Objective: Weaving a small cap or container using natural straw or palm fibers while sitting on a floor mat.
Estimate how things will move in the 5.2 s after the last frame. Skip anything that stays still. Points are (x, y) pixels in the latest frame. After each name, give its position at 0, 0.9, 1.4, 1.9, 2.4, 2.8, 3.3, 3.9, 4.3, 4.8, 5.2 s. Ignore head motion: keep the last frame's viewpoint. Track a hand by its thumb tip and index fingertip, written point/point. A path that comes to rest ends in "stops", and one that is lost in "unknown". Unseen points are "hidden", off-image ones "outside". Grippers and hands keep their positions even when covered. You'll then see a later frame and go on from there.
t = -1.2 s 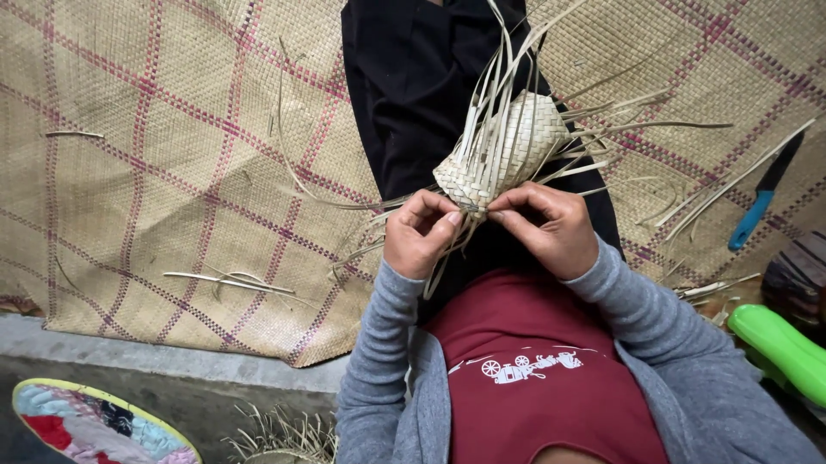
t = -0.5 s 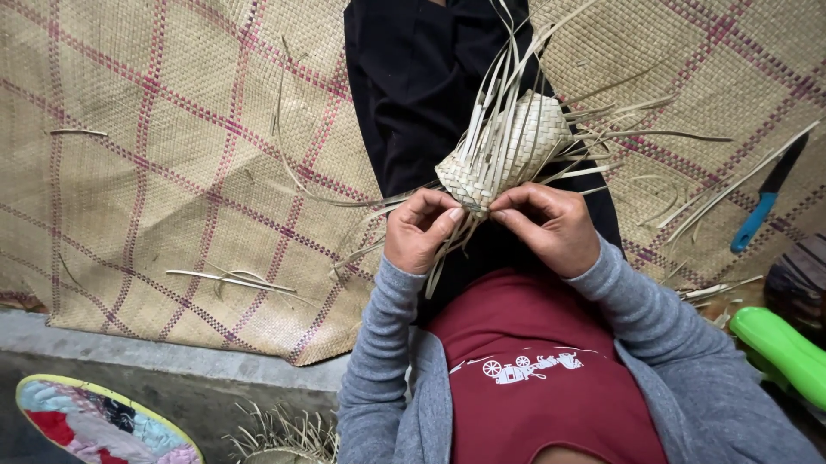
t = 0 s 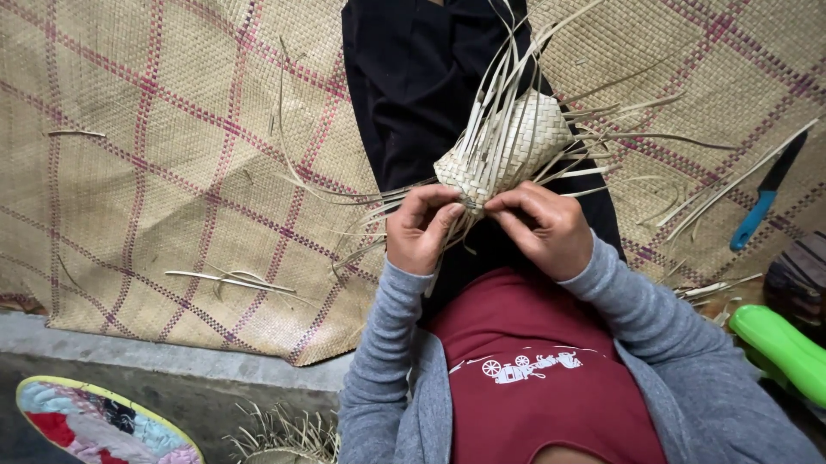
small woven straw basket: (505, 147) (502, 145) (501, 143) (503, 142) (503, 143) (507, 157) (493, 157) (492, 156) (504, 164) (491, 165) (491, 162)
left hand: (462, 207)/(457, 194) (462, 203)/(454, 191) (455, 192)/(450, 191) (464, 196)/(453, 177) (464, 195)/(454, 180) (464, 195)/(459, 188) (475, 198)/(466, 189) (469, 196)/(463, 188) (466, 189)/(466, 193) (444, 186)/(457, 199) (443, 185)/(456, 201)
right hand: (495, 207)/(491, 208) (493, 205)/(486, 205) (501, 211)/(485, 206) (498, 205)/(482, 199) (507, 215)/(477, 199) (502, 215)/(480, 202) (475, 215)/(464, 203) (490, 222)/(468, 206) (492, 221)/(486, 205) (493, 221)/(475, 215) (494, 214)/(480, 211)

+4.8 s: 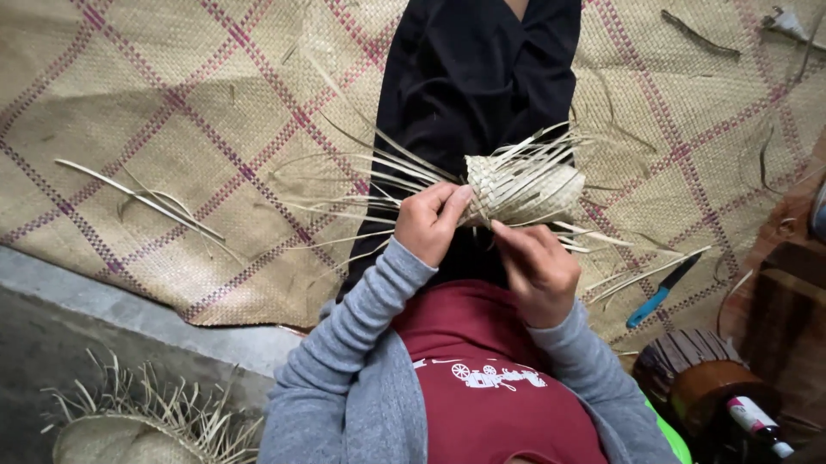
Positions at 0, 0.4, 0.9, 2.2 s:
left hand: (467, 190)/(470, 207) (469, 190)/(470, 209) (467, 190)/(468, 206) (483, 221)/(474, 188)

